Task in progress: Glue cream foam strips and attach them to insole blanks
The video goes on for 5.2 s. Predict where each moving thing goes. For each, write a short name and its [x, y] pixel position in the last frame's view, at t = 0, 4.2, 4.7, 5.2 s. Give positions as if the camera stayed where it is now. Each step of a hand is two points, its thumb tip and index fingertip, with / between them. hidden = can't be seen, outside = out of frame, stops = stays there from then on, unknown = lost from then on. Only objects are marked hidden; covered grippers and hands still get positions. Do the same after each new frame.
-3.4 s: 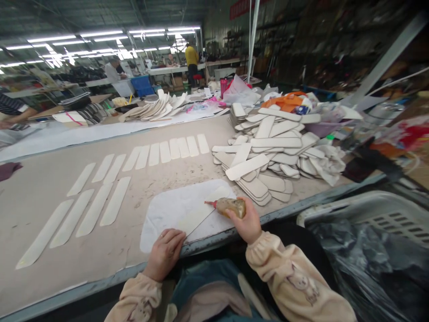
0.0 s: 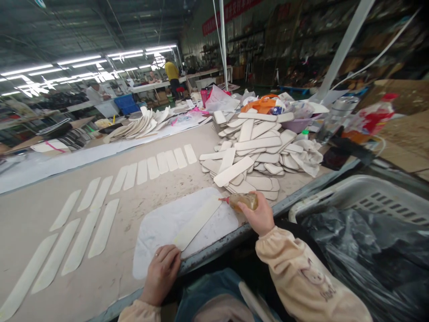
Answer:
glue bottle with red nozzle: [242, 201] hidden [221, 222] [200, 234]
cream foam strip: [197, 222] [119, 217] stops
cream foam strip: [234, 171] [210, 187] [194, 223] [201, 214]
left hand: [177, 256]/[180, 254] [193, 209]/[195, 209] [181, 251]/[183, 247] [181, 252]/[184, 250]

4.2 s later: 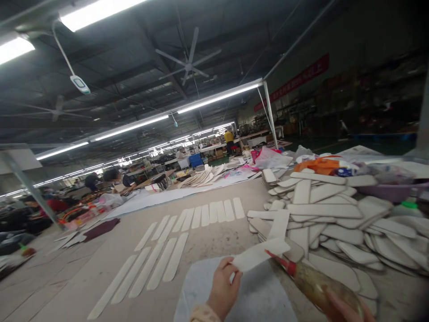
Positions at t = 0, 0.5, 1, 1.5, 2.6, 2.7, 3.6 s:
glue bottle with red nozzle: hidden [273, 309] [246, 315] [287, 291] [256, 320] outside [279, 302]
cream foam strip: [260, 254] [239, 297] [248, 287] [241, 298] [246, 292] stops
left hand: [240, 275]/[242, 276] outside outside outside outside outside outside

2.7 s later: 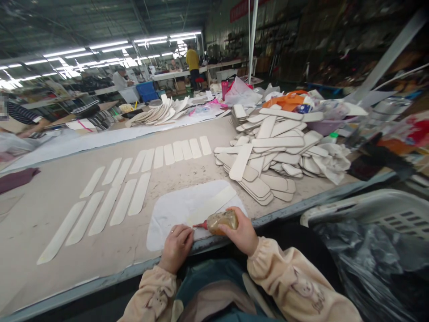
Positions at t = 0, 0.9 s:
glue bottle with red nozzle: [221, 222] [238, 207]
right hand: [221, 225]/[226, 211] [239, 210]/[247, 198]

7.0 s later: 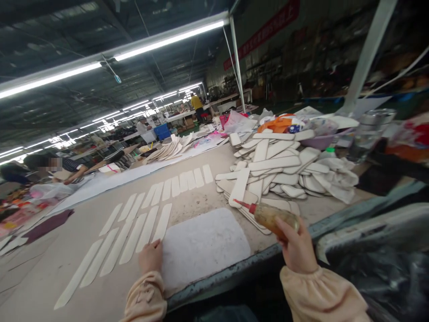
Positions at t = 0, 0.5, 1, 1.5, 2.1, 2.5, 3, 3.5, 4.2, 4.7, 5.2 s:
glue bottle with red nozzle: [275, 219] [276, 219] [277, 217] [281, 215] [280, 216] [277, 218] [247, 232] [216, 257] [236, 235] [242, 231] [214, 259]
cream foam strip: [239, 187] [239, 187] [239, 187] [239, 187] [245, 180] [238, 179] [209, 245] [211, 241] [207, 247] [209, 245] [211, 241]
right hand: [279, 218]/[287, 213] [278, 219]/[285, 214] [282, 216]/[286, 213] [288, 214]/[289, 216] [287, 214]/[287, 216] [282, 215]/[284, 217] [249, 233]/[255, 225] [217, 262]/[223, 244] [236, 238]/[244, 226] [239, 235]/[249, 223] [215, 264]/[221, 246]

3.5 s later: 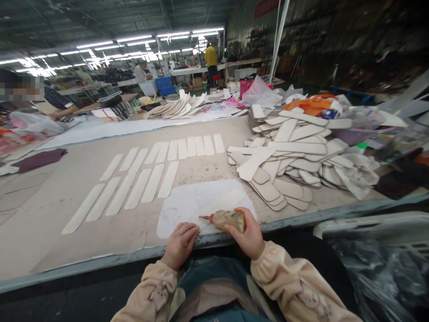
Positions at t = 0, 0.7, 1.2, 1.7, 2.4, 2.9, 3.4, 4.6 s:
glue bottle with red nozzle: [228, 220] [250, 205] [257, 202] [225, 221] [260, 208] [249, 211] [259, 200] [266, 200]
right hand: [229, 225]/[236, 210] [250, 208]/[259, 199] [254, 205]/[265, 197] [226, 225]/[232, 212] [260, 210]/[268, 202] [250, 214]/[258, 203] [258, 203]/[267, 194] [266, 202]/[276, 196]

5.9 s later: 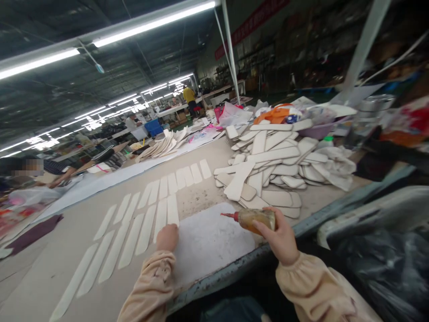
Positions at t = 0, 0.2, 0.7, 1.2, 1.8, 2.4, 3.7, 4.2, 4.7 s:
glue bottle with red nozzle: [256, 220] [259, 217] [280, 210] [280, 208] [241, 233] [214, 251] [215, 247] [223, 251] [248, 219]
cream foam strip: [239, 179] [239, 179] [239, 179] [236, 176] [209, 238] [207, 234] stops
left hand: [175, 230]/[177, 232] [173, 231]/[177, 231] [212, 198]/[209, 200] [225, 189]/[223, 189] [191, 255]/[189, 248] [195, 267]/[198, 261] [194, 268]/[198, 264] stops
right hand: [256, 220]/[265, 210] [261, 218]/[269, 209] [283, 210]/[288, 203] [285, 208]/[289, 202] [242, 235]/[250, 222] [215, 256]/[219, 238] [216, 252]/[221, 235] [224, 254]/[228, 237] [247, 221]/[255, 210]

